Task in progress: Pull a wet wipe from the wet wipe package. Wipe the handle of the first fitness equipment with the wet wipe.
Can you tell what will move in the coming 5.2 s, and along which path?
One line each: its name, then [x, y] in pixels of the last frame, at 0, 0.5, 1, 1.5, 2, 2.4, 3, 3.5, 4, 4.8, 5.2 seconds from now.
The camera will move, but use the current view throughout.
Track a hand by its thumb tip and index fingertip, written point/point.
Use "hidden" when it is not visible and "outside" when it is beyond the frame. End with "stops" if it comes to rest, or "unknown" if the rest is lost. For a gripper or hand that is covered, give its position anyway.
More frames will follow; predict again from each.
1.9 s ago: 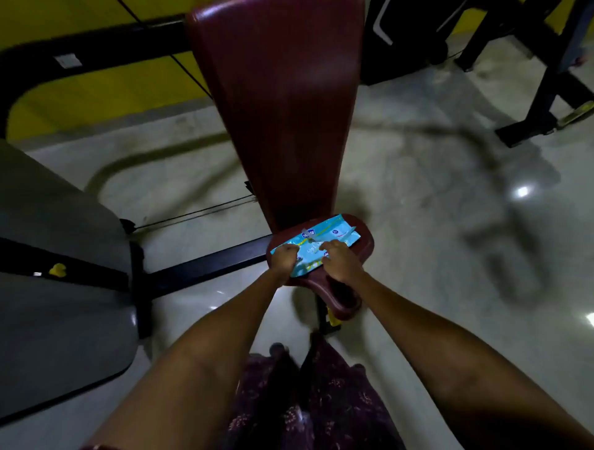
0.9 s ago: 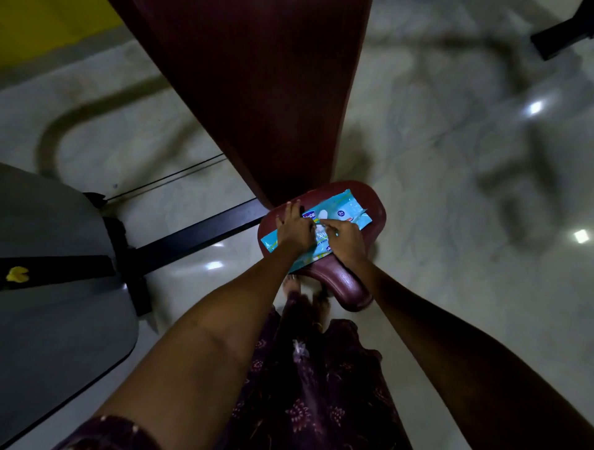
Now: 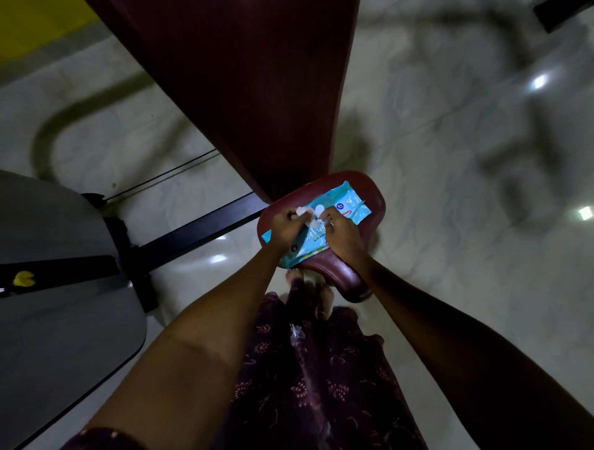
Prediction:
white wet wipe: [309, 216] [291, 215] [285, 221] [309, 220] [319, 229] [311, 313] [264, 395] outside outside outside outside
left hand: [310, 214]/[306, 219] [280, 211]/[285, 211] [277, 222]/[286, 221] [301, 222]/[294, 213] [291, 245]/[297, 241] [287, 309]/[290, 314] [277, 388]/[272, 371] outside outside outside outside
right hand: [329, 225]/[325, 217] [320, 230]/[316, 211] [314, 220]/[314, 220] [312, 220]/[311, 216] [335, 200]/[330, 207] [288, 282]/[288, 291] [289, 398]/[294, 413] outside outside outside outside

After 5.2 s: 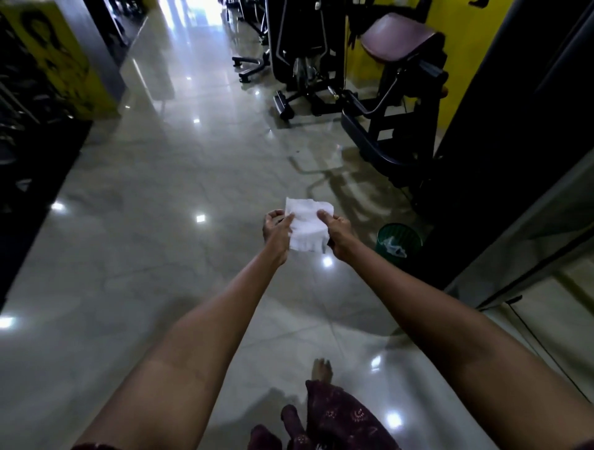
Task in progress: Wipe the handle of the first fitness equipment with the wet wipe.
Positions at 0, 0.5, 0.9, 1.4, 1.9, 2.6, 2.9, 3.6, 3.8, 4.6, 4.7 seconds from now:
white wet wipe: [308, 224] [311, 178] [307, 155] [300, 122] [304, 92] [308, 77] [303, 67] [311, 69] [316, 70] [334, 79] [339, 81]
left hand: [293, 215]/[284, 212] [298, 180]/[303, 169] [297, 155]/[298, 149] [291, 120]/[290, 119] [295, 94]/[294, 87] [308, 79]/[307, 80] [302, 69]/[303, 69] [306, 69]/[309, 68] [311, 71]/[314, 71] [325, 82]/[330, 80] [325, 83]/[329, 82]
right hand: [316, 210]/[313, 215] [319, 164]/[324, 155] [320, 157]/[319, 153] [310, 120]/[312, 120] [313, 88]/[315, 86] [308, 76]/[310, 70] [305, 69]/[304, 68] [312, 68]/[311, 68] [317, 70]/[317, 69] [337, 80]/[338, 76] [340, 82]/[340, 80]

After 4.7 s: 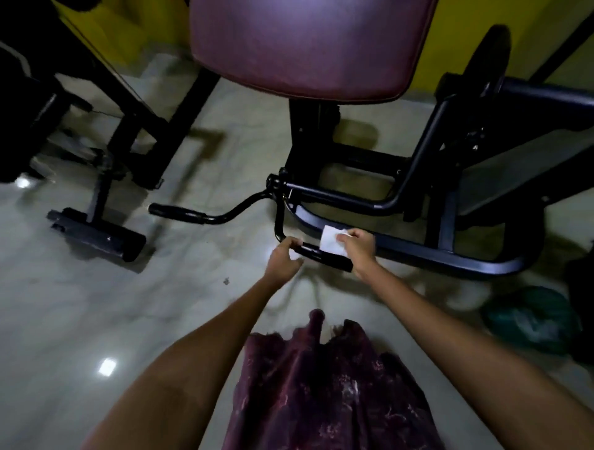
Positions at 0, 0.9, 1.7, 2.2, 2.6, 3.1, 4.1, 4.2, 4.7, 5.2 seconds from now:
white wet wipe: [334, 240] [314, 248] [313, 251] [329, 258] [315, 252] [327, 254] [347, 266] [346, 262] [349, 273] [353, 268]
left hand: [298, 264]/[299, 247] [301, 266]/[299, 231] [298, 258]/[298, 233] [292, 248]/[300, 235] [291, 243]/[297, 227] [294, 247]/[300, 238] [292, 242]/[291, 241] [292, 241]/[293, 239] [293, 247]/[296, 230] [294, 247]/[296, 233]
right hand: [336, 238]/[339, 239] [315, 260]/[314, 246] [320, 265]/[321, 245] [331, 274]/[332, 250] [316, 266]/[318, 245] [322, 253]/[332, 244] [344, 269]/[352, 259] [347, 265]/[355, 255] [351, 269]/[355, 262] [357, 271]/[362, 261]

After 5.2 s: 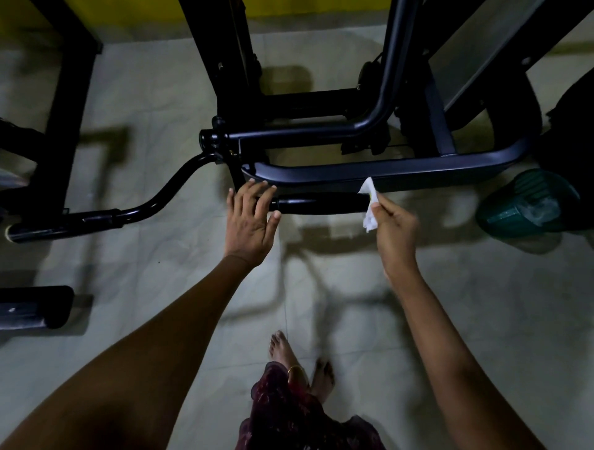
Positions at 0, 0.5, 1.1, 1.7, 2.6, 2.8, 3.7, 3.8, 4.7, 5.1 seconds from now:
white wet wipe: [369, 204] [341, 196] [309, 199] [298, 197] [292, 197] [339, 198] [354, 196] [354, 190] [358, 216] [348, 218]
left hand: [276, 206]/[270, 187] [275, 205]/[270, 187] [282, 208]/[262, 176] [296, 216]/[264, 180] [296, 217]/[260, 181] [299, 219]/[259, 180] [298, 220]/[259, 183] [299, 219]/[260, 182] [294, 215]/[268, 193] [291, 211]/[269, 195]
right hand: [377, 205]/[378, 190] [344, 201]/[335, 186] [308, 220]/[306, 190] [288, 222]/[293, 188] [273, 226]/[300, 190] [310, 217]/[342, 190] [337, 187]/[347, 202] [363, 179]/[347, 189] [404, 210]/[350, 201] [399, 213]/[338, 204]

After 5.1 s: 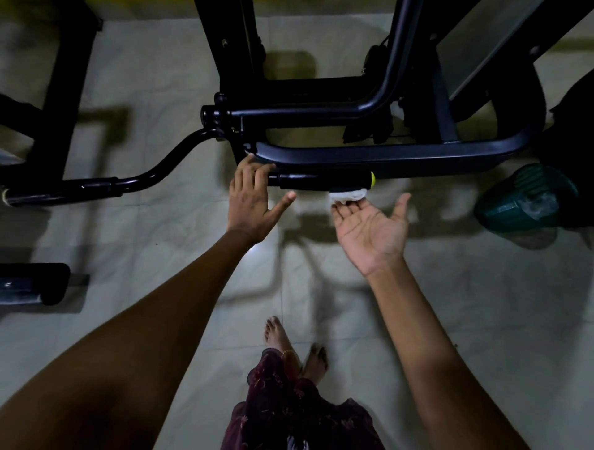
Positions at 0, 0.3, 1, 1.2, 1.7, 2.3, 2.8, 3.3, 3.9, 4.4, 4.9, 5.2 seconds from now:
white wet wipe: [348, 195] [338, 194] [300, 191] [296, 193] [290, 181] [290, 182] [318, 185] [347, 167] [350, 179] [364, 177] [363, 177] [320, 184]
left hand: [292, 185]/[270, 171] [284, 182]/[271, 173] [262, 171]/[270, 169] stops
right hand: [399, 190]/[338, 181] [396, 188]/[340, 174] [357, 194]/[308, 189] [349, 192]/[299, 188] [352, 181]/[297, 189] [355, 196]/[295, 187] [375, 189]/[329, 168] [303, 178]/[346, 159] [308, 207]/[351, 175] [313, 198]/[364, 165] [305, 200]/[361, 165] [281, 224]/[322, 176]

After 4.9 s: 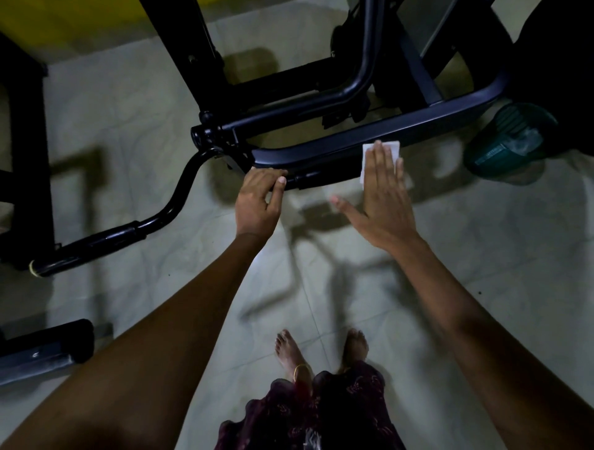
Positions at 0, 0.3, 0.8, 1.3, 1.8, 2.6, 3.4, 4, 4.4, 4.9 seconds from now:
white wet wipe: [381, 158] [341, 175] [335, 174] [303, 185] [300, 183] [366, 160] [383, 162] [386, 160] [374, 157] [377, 180]
left hand: [277, 176]/[284, 174] [278, 176]/[283, 175] [277, 177]/[283, 173] [264, 183]/[271, 163] [259, 186]/[271, 163] [272, 192]/[280, 171] [277, 188]/[283, 171] [276, 184]/[281, 170] [275, 185]/[281, 169] [287, 195]/[279, 177]
right hand: [332, 194]/[372, 147] [314, 223]/[338, 167] [310, 211]/[327, 165] [286, 230]/[297, 184] [279, 222]/[293, 177] [371, 165]/[370, 149] [381, 162]/[376, 152] [384, 159]/[371, 153] [378, 154]/[364, 154] [378, 173]/[375, 172]

